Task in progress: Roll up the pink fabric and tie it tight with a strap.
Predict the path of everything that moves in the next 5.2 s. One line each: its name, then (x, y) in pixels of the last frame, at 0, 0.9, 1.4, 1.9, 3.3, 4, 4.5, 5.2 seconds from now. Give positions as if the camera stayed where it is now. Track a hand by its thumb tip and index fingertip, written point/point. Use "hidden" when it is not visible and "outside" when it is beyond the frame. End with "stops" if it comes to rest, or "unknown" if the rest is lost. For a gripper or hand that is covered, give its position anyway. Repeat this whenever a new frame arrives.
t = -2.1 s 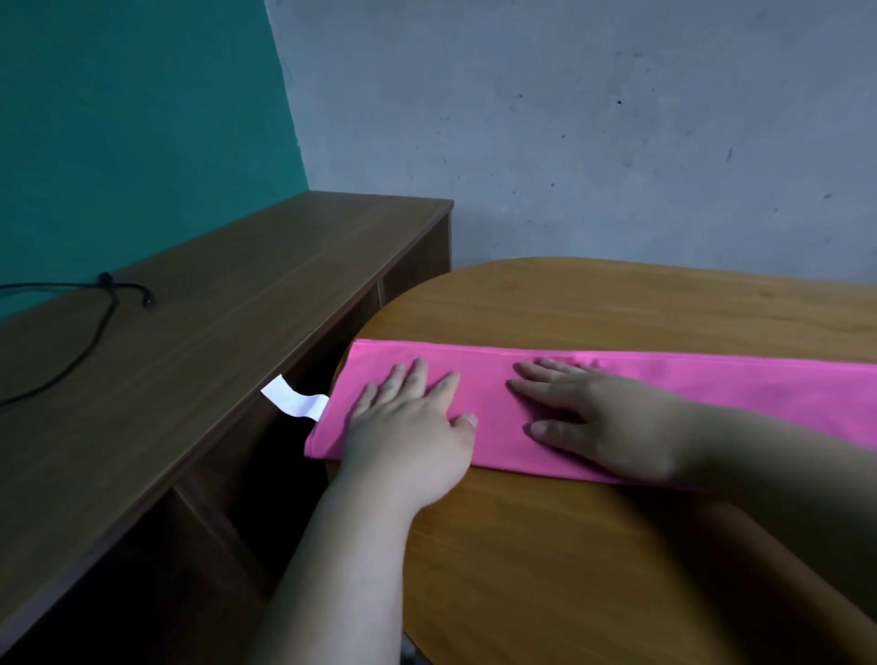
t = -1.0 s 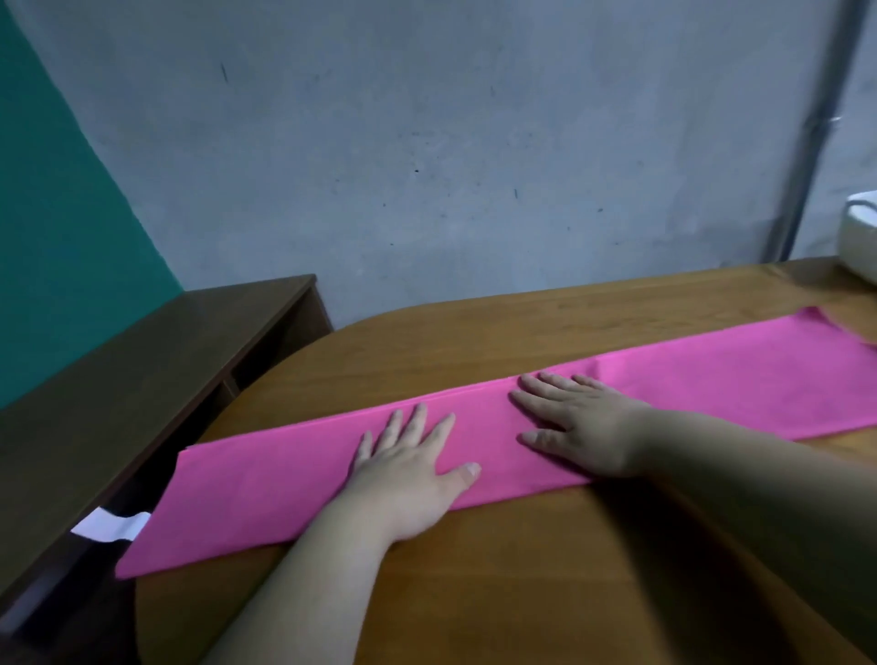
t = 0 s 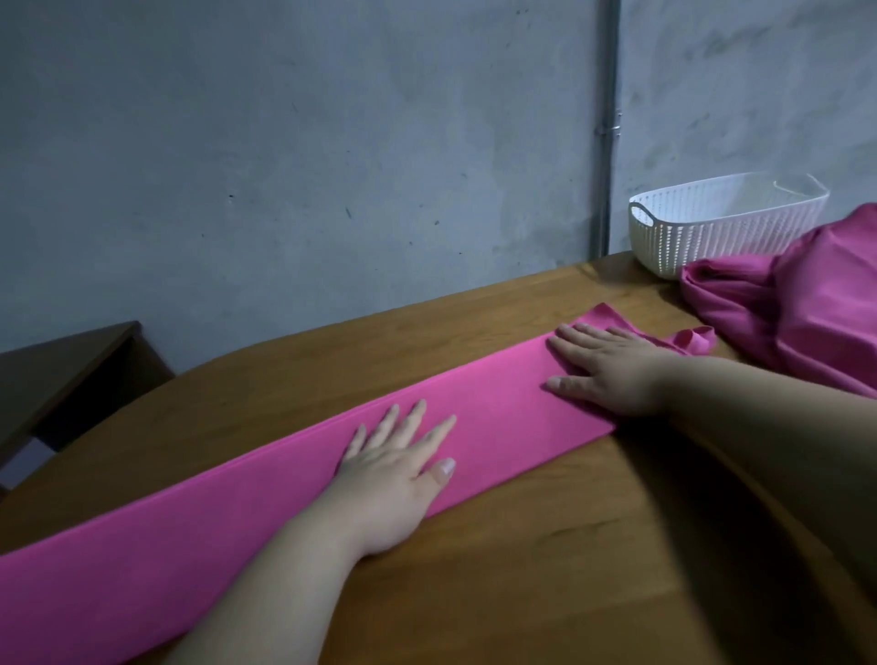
pink folded fabric with loop strap: (377, 459) (432, 396) (576, 399) (567, 472) (582, 581) (588, 576) (580, 584) (573, 550)
left hand: (453, 454)/(460, 411) (480, 373)/(471, 336) (561, 296)/(529, 282) (564, 474)/(551, 408) outside outside outside outside
right hand: (543, 381)/(545, 332) (516, 245)/(512, 233) (607, 271)/(603, 287) (596, 468)/(586, 410) outside outside outside outside

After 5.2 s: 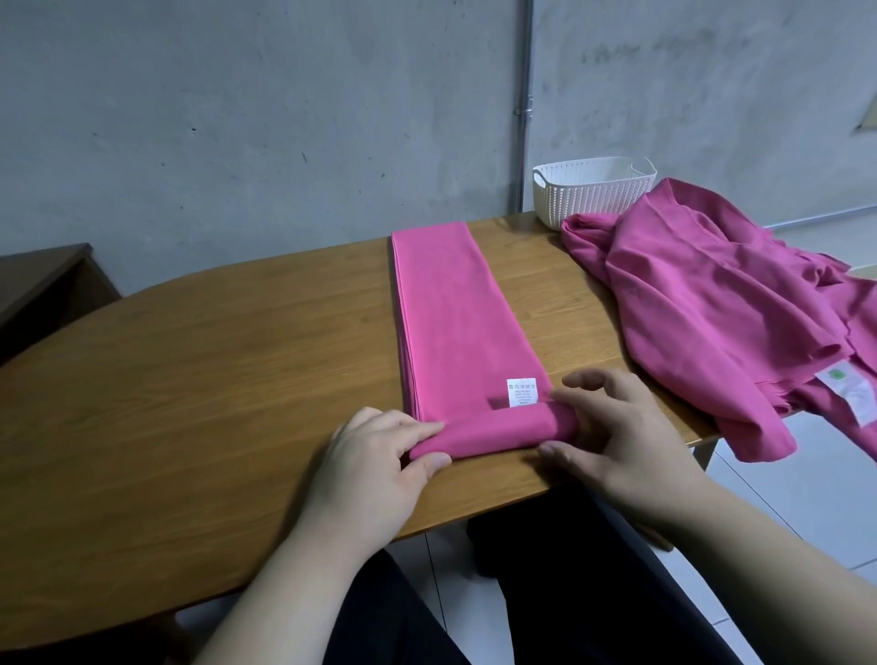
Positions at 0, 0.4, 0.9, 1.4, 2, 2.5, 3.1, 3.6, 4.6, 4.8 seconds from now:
left hand: (450, 453)/(447, 415) (419, 431)/(422, 430) (425, 430)/(422, 409) (429, 449)/(429, 398) (423, 422)/(421, 400) (430, 421)/(423, 395) (429, 439)/(413, 401) (422, 435)/(413, 400) (428, 433)/(412, 400) (429, 432)/(416, 395)
right hand: (539, 445)/(549, 403) (545, 415)/(549, 416) (528, 398)/(534, 383) (536, 410)/(552, 419) (525, 437)/(528, 390) (529, 405)/(535, 407) (542, 394)/(567, 420) (537, 406)/(534, 400) (536, 398)/(537, 389) (533, 428)/(530, 379)

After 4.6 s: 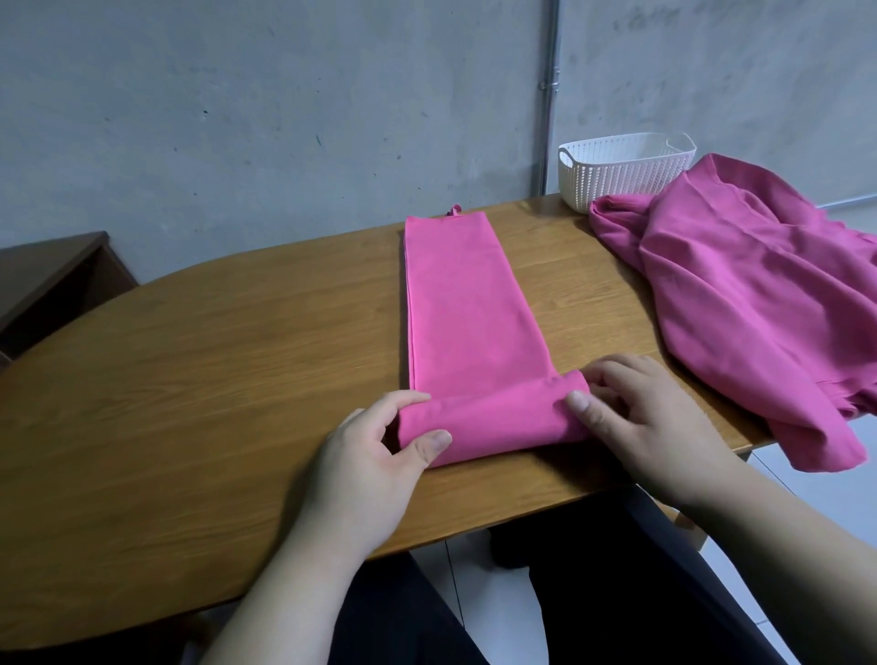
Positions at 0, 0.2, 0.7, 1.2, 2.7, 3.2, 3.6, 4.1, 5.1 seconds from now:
pink folded fabric with loop strap: (477, 354) (478, 353) (480, 358) (483, 367) (487, 374) (487, 377) (486, 374) (488, 384) (493, 394)
left hand: (448, 434)/(430, 397) (449, 434)/(435, 392) (448, 428)/(430, 386) (448, 435)/(431, 380) (443, 432)/(426, 368) (443, 437)/(415, 361) (442, 439)/(410, 356) (448, 429)/(416, 356) (444, 443)/(417, 362)
right hand: (566, 398)/(566, 386) (563, 431)/(559, 376) (561, 406)/(563, 379) (575, 386)/(581, 411) (563, 419)/(564, 348) (572, 398)/(575, 412) (568, 423)/(556, 348) (568, 433)/(562, 349) (569, 418)/(560, 350)

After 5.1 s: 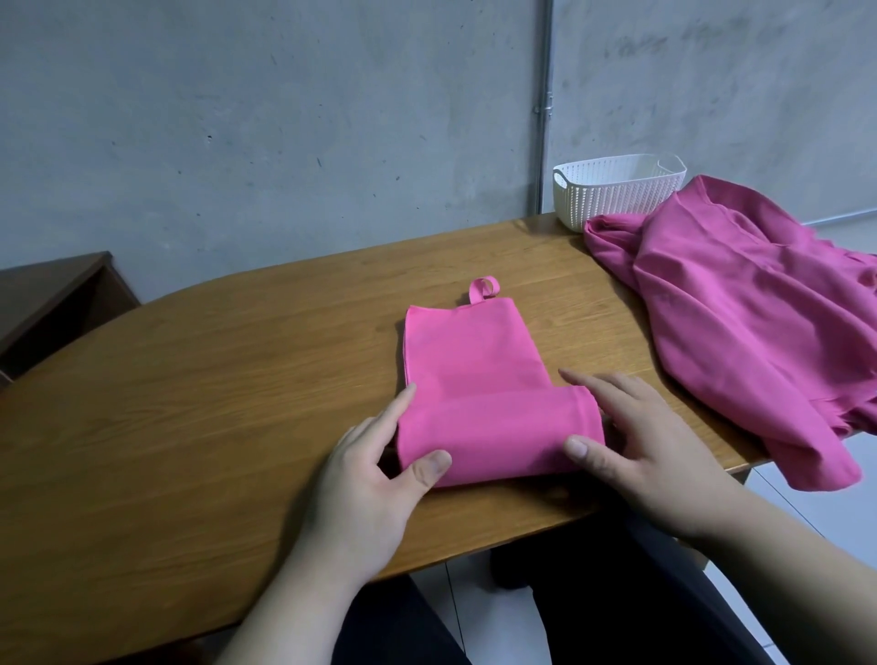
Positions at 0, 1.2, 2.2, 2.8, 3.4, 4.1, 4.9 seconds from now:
pink folded fabric with loop strap: (491, 414) (492, 418) (487, 421) (476, 404) (490, 373) (477, 355) (418, 321)
left hand: (442, 464)/(416, 383) (449, 463)/(412, 380) (451, 461)/(410, 375) (452, 435)/(417, 352) (470, 384)/(450, 338) (476, 389)/(460, 292) (467, 346)/(400, 247)
right hand: (566, 438)/(557, 370) (573, 434)/(558, 366) (567, 409)/(542, 395) (540, 383)/(529, 336) (517, 378)/(517, 340) (489, 364)/(511, 307) (530, 311)/(544, 342)

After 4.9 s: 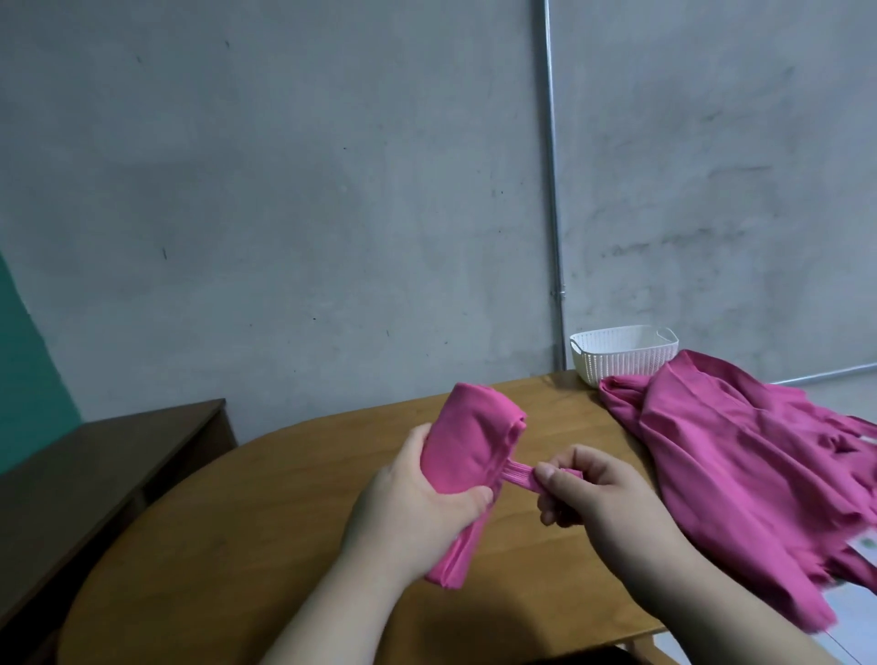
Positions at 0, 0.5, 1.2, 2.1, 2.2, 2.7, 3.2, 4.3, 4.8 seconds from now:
pink folded fabric with loop strap: (466, 473) (458, 498) (459, 509) (442, 504) (445, 509) (462, 516) (443, 526) (453, 509) (441, 517)
left hand: (495, 490)/(455, 427) (491, 501)/(452, 470) (488, 512)/(449, 473) (469, 511)/(425, 438) (470, 517)/(429, 441) (487, 527)/(456, 458) (471, 532)/(438, 466) (478, 515)/(441, 454) (466, 518)/(431, 461)
right hand: (534, 469)/(544, 490) (551, 496)/(569, 483) (547, 514)/(551, 492) (547, 506)/(565, 503) (540, 493)/(567, 498) (548, 452)/(574, 461) (550, 542)/(560, 531) (548, 480)/(538, 492) (530, 495)/(545, 494)

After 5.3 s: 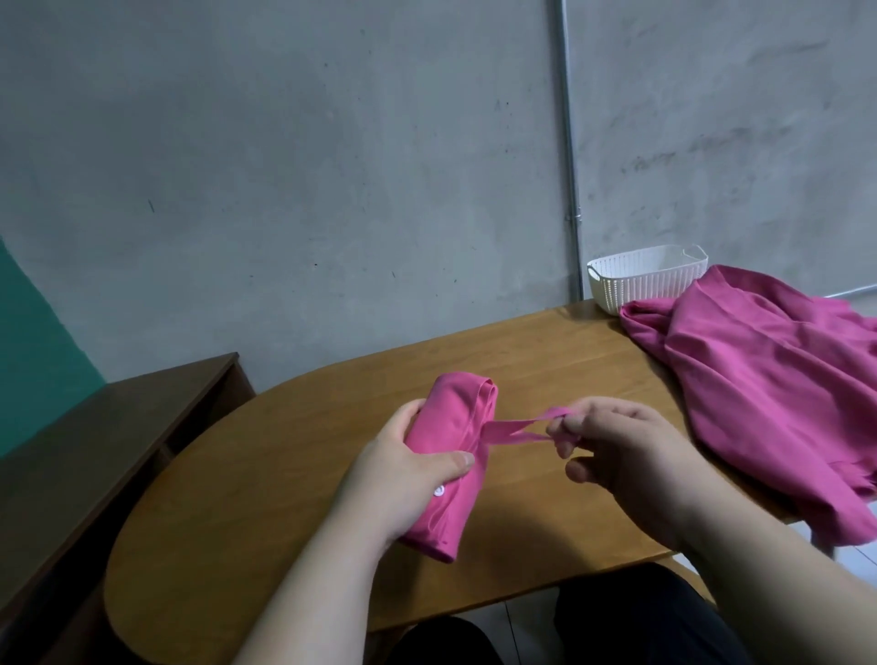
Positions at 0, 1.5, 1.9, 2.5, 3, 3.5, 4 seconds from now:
pink folded fabric with loop strap: (451, 452) (455, 443) (463, 437) (496, 449) (502, 488) (479, 506) (488, 491)
left hand: (480, 454)/(439, 397) (478, 445)/(435, 385) (486, 437)/(426, 376) (507, 469)/(480, 385) (483, 433)/(482, 446) (503, 426)/(491, 443) (475, 417)/(486, 437)
right hand: (557, 425)/(552, 440) (561, 419)/(565, 415) (560, 374)/(538, 411) (491, 379)/(498, 400) (500, 416)/(521, 433) (489, 443)/(513, 441) (498, 428)/(516, 418)

